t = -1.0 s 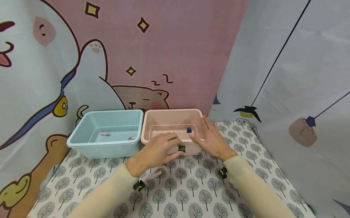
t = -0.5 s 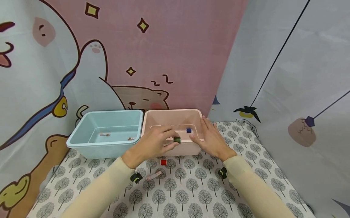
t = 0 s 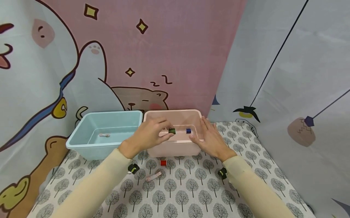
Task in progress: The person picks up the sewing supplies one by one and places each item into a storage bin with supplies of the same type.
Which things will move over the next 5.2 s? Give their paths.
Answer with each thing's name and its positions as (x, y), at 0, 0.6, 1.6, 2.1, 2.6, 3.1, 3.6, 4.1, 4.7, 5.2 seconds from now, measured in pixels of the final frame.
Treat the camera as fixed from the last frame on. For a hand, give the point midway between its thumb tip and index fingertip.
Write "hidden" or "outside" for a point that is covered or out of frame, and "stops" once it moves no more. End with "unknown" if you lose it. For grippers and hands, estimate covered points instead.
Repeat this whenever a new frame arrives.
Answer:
green thread spool: (172, 131) (169, 121) (168, 112) (167, 121) (170, 133) stops
left hand: (177, 134) (173, 123) (172, 113) (172, 112) (170, 113) (171, 116) (173, 125) (172, 137) (170, 148) (168, 158)

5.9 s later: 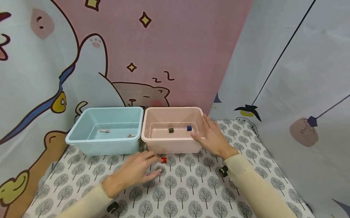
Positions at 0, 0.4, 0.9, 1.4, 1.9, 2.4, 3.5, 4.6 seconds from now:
long pale pink sewing clip: (159, 171) (159, 171) (159, 171) (154, 173) (154, 173) (154, 173) (154, 168) (152, 157)
left hand: (164, 167) (162, 170) (159, 173) (158, 176) (158, 176) (157, 176) (157, 170) (154, 158)

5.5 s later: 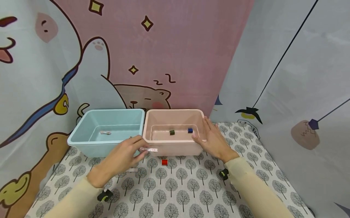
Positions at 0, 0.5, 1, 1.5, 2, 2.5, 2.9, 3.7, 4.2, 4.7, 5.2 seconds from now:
long pale pink sewing clip: (149, 150) (145, 143) (140, 136) (135, 130) (132, 125) (130, 120) (129, 113) (126, 108) (126, 108) (128, 136) (128, 136)
left hand: (153, 151) (148, 145) (143, 137) (138, 131) (134, 126) (132, 120) (130, 115) (128, 109) (128, 109) (128, 109) (130, 111)

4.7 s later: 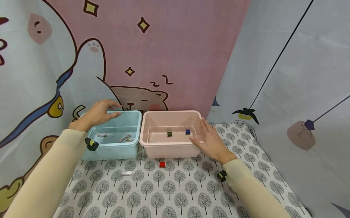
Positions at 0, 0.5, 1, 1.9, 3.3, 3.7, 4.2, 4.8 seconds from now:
left hand: (124, 111) (127, 113) (130, 117) (140, 131) (156, 155) (160, 162) (165, 163) (166, 164)

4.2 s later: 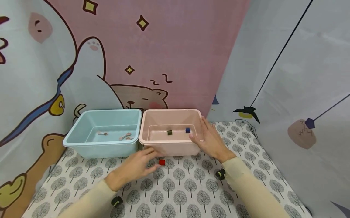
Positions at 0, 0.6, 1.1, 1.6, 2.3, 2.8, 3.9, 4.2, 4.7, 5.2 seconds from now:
red thread spool: (162, 162) (162, 162) (162, 162) (162, 165) (160, 166) (161, 165) (164, 152) (163, 148) (159, 138) (158, 131)
left hand: (165, 161) (166, 163) (168, 164) (169, 167) (167, 168) (166, 167) (171, 153) (169, 149) (166, 140) (165, 133)

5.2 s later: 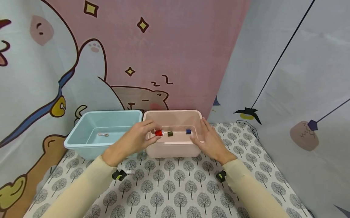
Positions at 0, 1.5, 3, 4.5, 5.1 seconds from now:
red thread spool: (159, 133) (159, 113) (159, 133) stops
left hand: (165, 135) (165, 114) (164, 112) (146, 140) (142, 151)

